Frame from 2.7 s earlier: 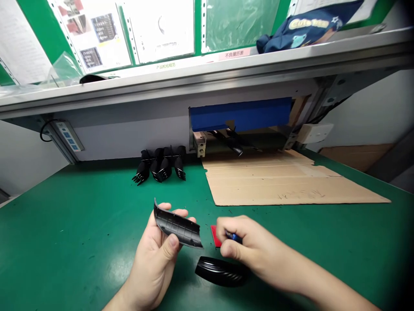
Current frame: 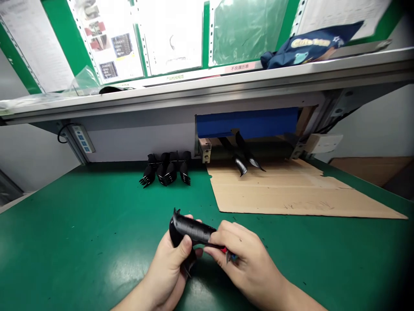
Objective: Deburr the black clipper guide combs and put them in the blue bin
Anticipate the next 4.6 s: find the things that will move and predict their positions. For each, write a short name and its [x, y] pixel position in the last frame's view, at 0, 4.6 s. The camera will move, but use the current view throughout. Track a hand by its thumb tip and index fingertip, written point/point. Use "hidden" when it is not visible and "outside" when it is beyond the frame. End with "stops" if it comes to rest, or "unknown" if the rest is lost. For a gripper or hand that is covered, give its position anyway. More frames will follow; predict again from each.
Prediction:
blue utility knife: [232, 255] [323, 254]
left hand: [186, 231]/[188, 221] [192, 205]/[193, 199]
right hand: [208, 248]/[209, 251] [259, 267]/[250, 264]

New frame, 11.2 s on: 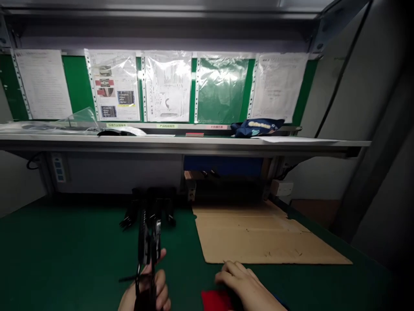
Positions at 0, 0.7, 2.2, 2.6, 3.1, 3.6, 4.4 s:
red square pad: [217, 301] [210, 283] [221, 300] outside outside stops
bunch of black guide combs: [148, 255] [173, 297] outside [182, 306] hidden hidden [187, 287]
black plastic runner: [135, 277] [162, 295] outside [163, 310] hidden hidden [184, 282]
left hand: [157, 259]/[165, 248] [179, 285]/outside [189, 306]/[201, 304] [179, 286]/[182, 284] outside outside [174, 279]/[169, 300]
right hand: outside/[213, 296] [211, 299]/[203, 275] [229, 296]/[209, 290] outside/[214, 296] outside unknown

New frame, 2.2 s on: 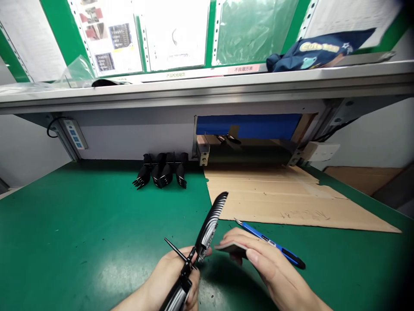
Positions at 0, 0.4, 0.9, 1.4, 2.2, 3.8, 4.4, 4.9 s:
red square pad: [232, 250] [224, 271] [218, 269] stops
bunch of black guide combs: [193, 257] [190, 250] hidden hidden [195, 236] [169, 251] [175, 245] [179, 242]
black plastic runner: [181, 255] [170, 250] hidden hidden [192, 231] [160, 212] hidden hidden
left hand: [197, 250]/[210, 250] [187, 234]/[191, 233] outside outside [181, 228]/[177, 243] [151, 225]/[174, 223] [167, 218]/[168, 208] [177, 230]/[192, 224]
right hand: [242, 247]/[219, 240] [239, 261]/[224, 245] [224, 293]/[224, 301] unknown

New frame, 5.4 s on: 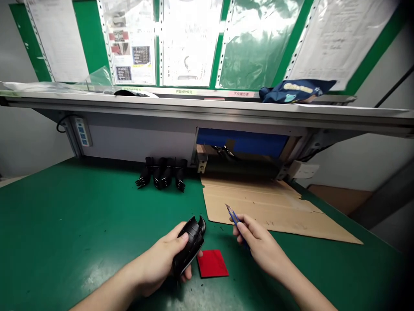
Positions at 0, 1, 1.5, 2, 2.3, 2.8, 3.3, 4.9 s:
blue utility knife: [238, 225] [245, 236] [239, 240] [244, 235] [251, 237] [250, 243] [240, 236] hidden
bunch of black guide combs: [188, 245] [193, 267] [194, 269] [193, 254] [193, 252] [194, 252] [196, 253] hidden
left hand: [188, 231]/[198, 231] [199, 255]/[205, 272] [196, 259]/[201, 277] [193, 239]/[202, 243] [194, 236]/[199, 246] [195, 239]/[202, 249] [195, 241]/[200, 251] unknown
right hand: [238, 222]/[231, 223] [204, 262]/[217, 257] [205, 266]/[214, 270] [206, 256]/[208, 245] [201, 250]/[215, 247] [204, 252]/[213, 257] [220, 236]/[228, 243] unknown

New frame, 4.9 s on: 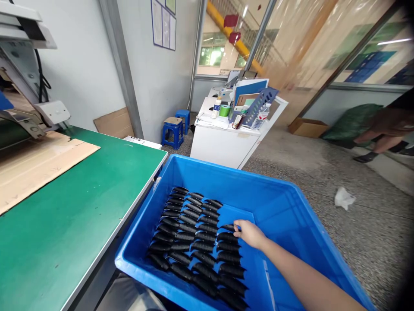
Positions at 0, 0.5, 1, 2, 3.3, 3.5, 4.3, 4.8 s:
blue utility knife: hidden [240, 212] outside hidden hidden hidden hidden hidden
right hand: [233, 233]/[236, 231] [228, 211]/[231, 213] outside unknown

